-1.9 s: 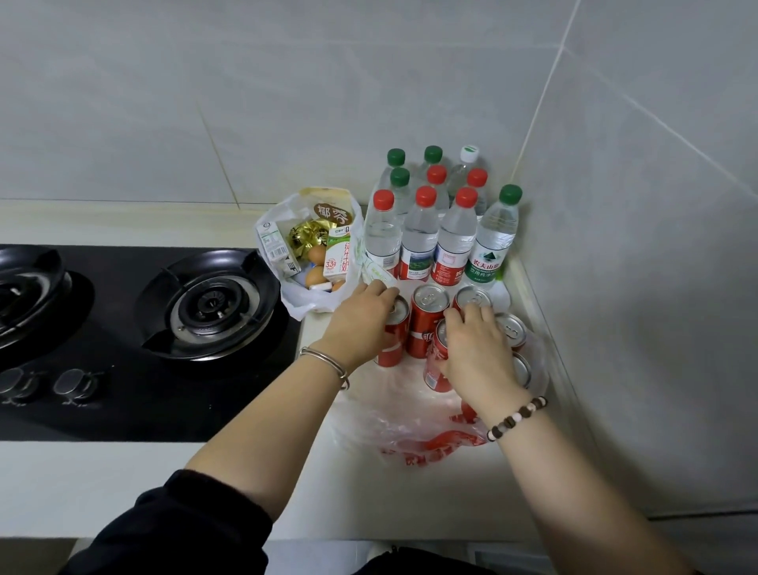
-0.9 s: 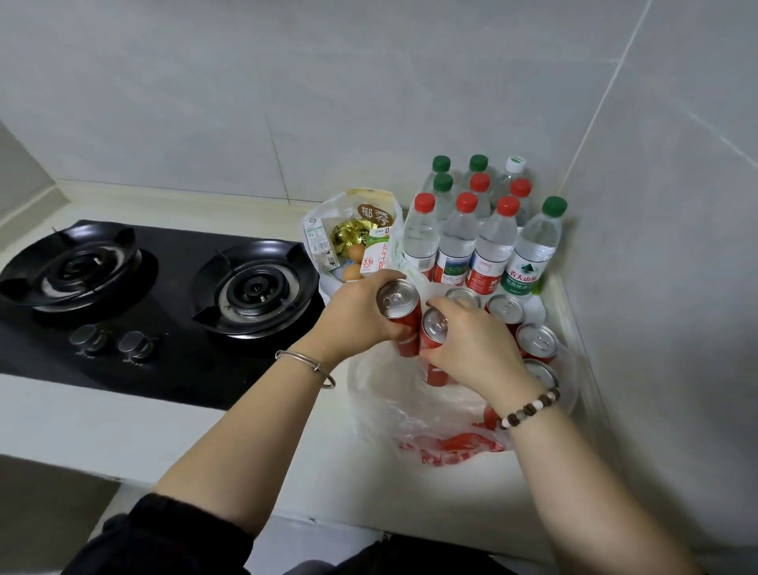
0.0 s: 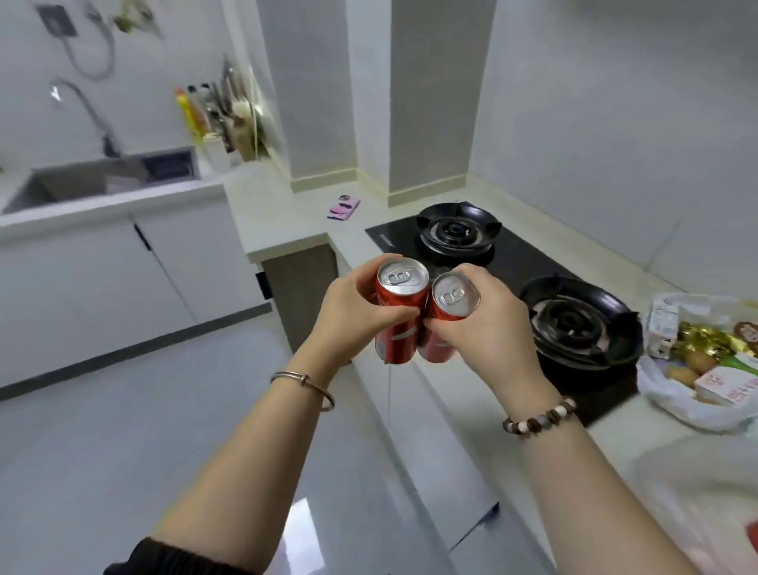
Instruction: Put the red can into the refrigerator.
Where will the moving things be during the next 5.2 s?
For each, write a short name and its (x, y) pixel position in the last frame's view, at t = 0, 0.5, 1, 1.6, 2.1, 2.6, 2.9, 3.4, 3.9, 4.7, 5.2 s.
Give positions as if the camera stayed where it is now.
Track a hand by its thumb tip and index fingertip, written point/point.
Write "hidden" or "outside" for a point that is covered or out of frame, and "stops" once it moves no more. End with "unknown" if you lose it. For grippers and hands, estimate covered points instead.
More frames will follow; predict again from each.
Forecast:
red soda can: (400, 308) outside outside hidden hidden hidden hidden hidden hidden hidden hidden
red soda can: (448, 315) (64, 436) outside hidden hidden hidden hidden hidden hidden hidden hidden
left hand: (416, 315)/(413, 262) outside outside unknown
right hand: (426, 323)/(442, 283) (43, 458)/(49, 389) outside unknown

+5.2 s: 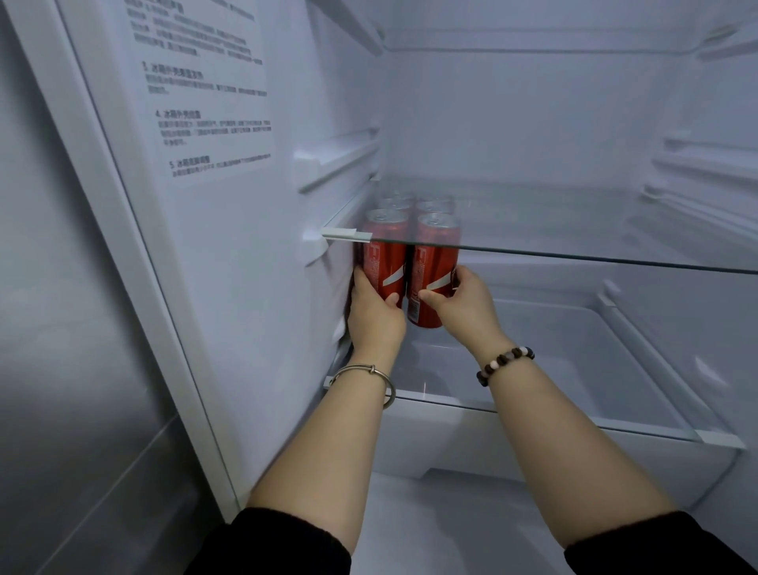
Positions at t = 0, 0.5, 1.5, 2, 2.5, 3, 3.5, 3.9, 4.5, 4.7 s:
red soda can: (385, 257) (386, 258) (375, 262) (375, 262) (371, 267) (371, 267) (371, 267) hidden hidden hidden
red soda can: (434, 270) (428, 268) (419, 267) (419, 267) (417, 268) (414, 274) (414, 274) hidden hidden hidden
left hand: (392, 295)/(364, 259) (396, 295)/(366, 262) (375, 314)/(361, 264) (375, 314)/(360, 261) (378, 317)/(361, 271) (406, 340)/(401, 289) outside/(633, 552) outside unknown
right hand: (418, 287)/(430, 270) (413, 287)/(427, 265) (440, 226)/(415, 243) (437, 235)/(408, 247) (448, 241)/(411, 250) (479, 288)/(472, 283) outside unknown

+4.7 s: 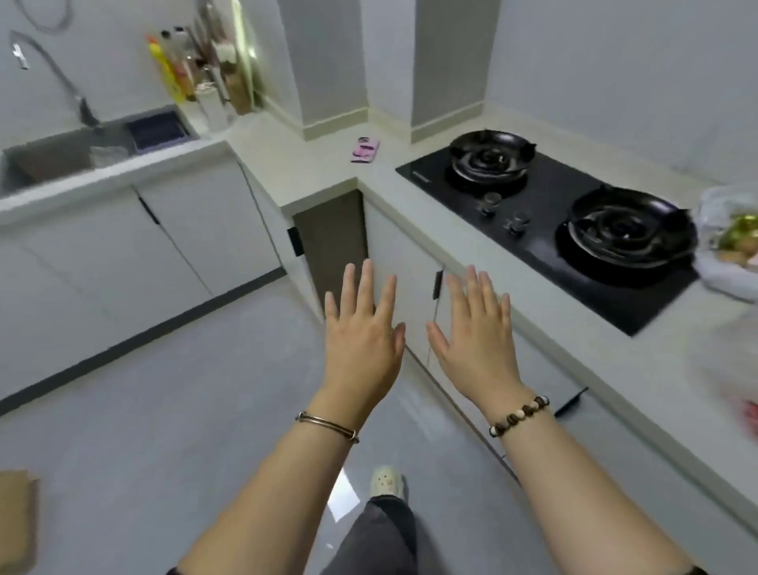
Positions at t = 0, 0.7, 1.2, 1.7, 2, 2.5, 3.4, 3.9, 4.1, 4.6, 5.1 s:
red soda can: hidden outside outside outside outside outside (433, 233) (121, 507) outside hidden hidden
red soda can: hidden outside outside outside outside outside (481, 214) (184, 425) outside hidden hidden
left hand: (402, 320)/(390, 271) (702, 274)/(718, 232) outside outside outside outside (449, 228)/(431, 186) (138, 492)/(52, 469) outside unknown
right hand: (429, 317)/(455, 271) (752, 286)/outside outside outside outside outside (474, 220)/(472, 183) (171, 450)/(130, 403) outside unknown

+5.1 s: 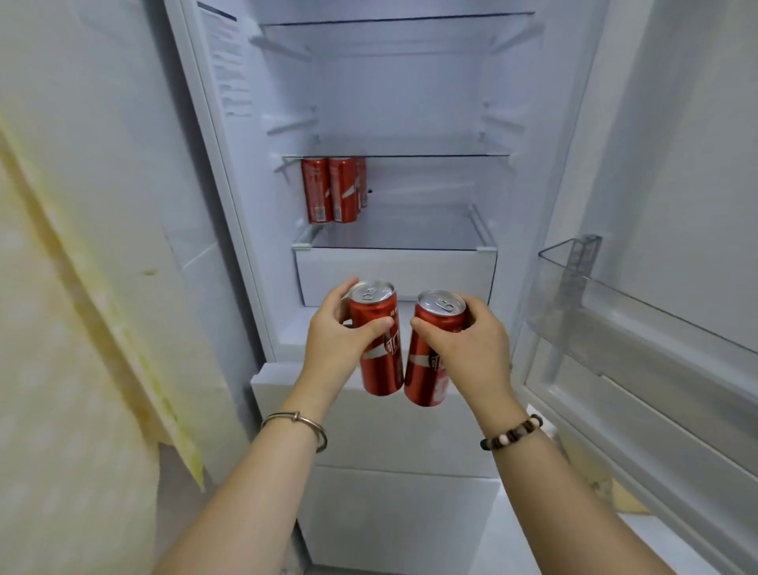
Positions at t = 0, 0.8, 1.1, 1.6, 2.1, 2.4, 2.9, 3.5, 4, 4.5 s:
red soda can: (377, 338) (322, 198) (318, 196) (316, 195) (315, 197) (314, 194) (312, 193) stops
red soda can: (434, 347) (368, 194) (366, 195) (364, 196) (354, 197) (343, 195) (338, 193) stops
left hand: (388, 321)/(363, 276) (337, 192)/(314, 166) (332, 185)/(308, 164) (329, 182)/(305, 164) (323, 223)/(301, 197) (317, 221)/(299, 195) (316, 215)/(298, 193) (313, 231)/(312, 203) (336, 229)/(333, 213) (421, 315)/(430, 286)
right hand: (412, 322)/(437, 299) (357, 189)/(376, 165) (355, 189)/(372, 165) (353, 184)/(371, 166) (349, 213)/(356, 200) (339, 212)/(354, 198) (333, 212)/(347, 200) (336, 218)/(344, 202) (361, 225)/(376, 208) (451, 323)/(476, 304)

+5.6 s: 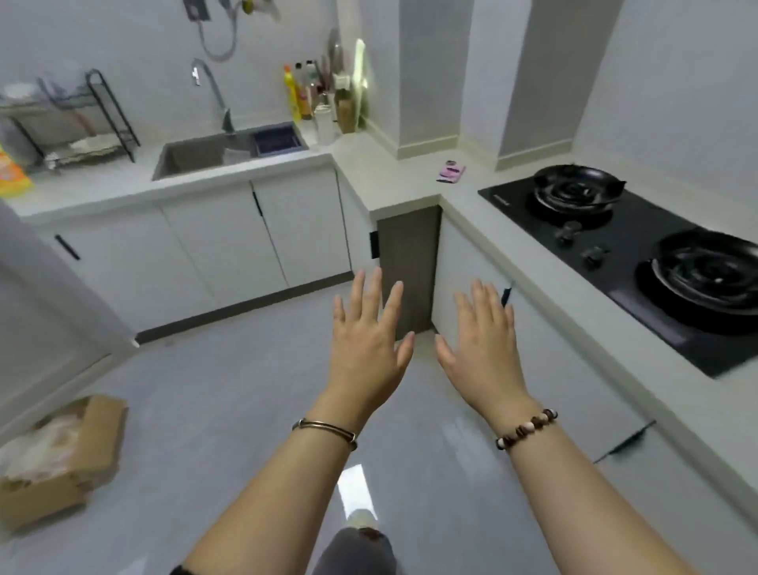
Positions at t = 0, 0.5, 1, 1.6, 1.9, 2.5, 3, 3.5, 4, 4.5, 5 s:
red soda can: hidden outside outside outside outside outside (728, 220) (473, 253) (201, 435) outside hidden
red soda can: hidden outside outside outside outside outside (751, 244) (499, 256) (244, 391) outside hidden
left hand: (410, 330)/(395, 284) (711, 293)/(717, 249) outside outside outside outside (730, 227)/(756, 187) (488, 256)/(476, 215) (231, 424)/(162, 385) unknown
right hand: (438, 330)/(458, 284) (745, 311)/outside outside outside outside outside (750, 236)/outside (508, 258)/(504, 229) (246, 411)/(216, 373) outside unknown

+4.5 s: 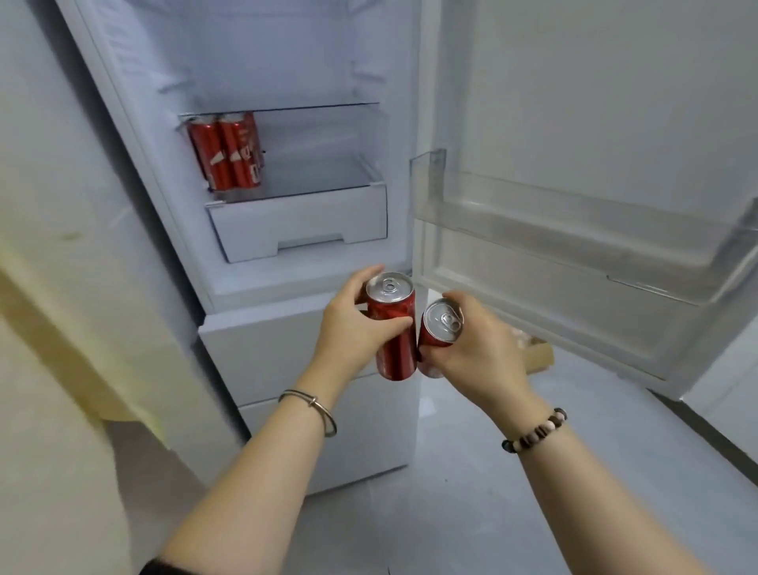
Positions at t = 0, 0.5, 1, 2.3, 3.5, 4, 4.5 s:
red soda can: (392, 325) (291, 218) (243, 165) (213, 157) (214, 160) (210, 162) (208, 162)
red soda can: (439, 337) (337, 219) (299, 163) (258, 151) (248, 164) (245, 166) (240, 165)
left hand: (410, 322)/(389, 266) (299, 202)/(270, 167) (262, 161)/(212, 128) (221, 147)/(187, 126) (226, 169)/(195, 148) (217, 174)/(192, 152) (219, 186)/(198, 162)
right hand: (421, 345)/(438, 301) (318, 216)/(336, 179) (284, 169)/(305, 136) (238, 136)/(261, 112) (245, 179)/(245, 169) (240, 181)/(244, 171) (232, 181)/(244, 170)

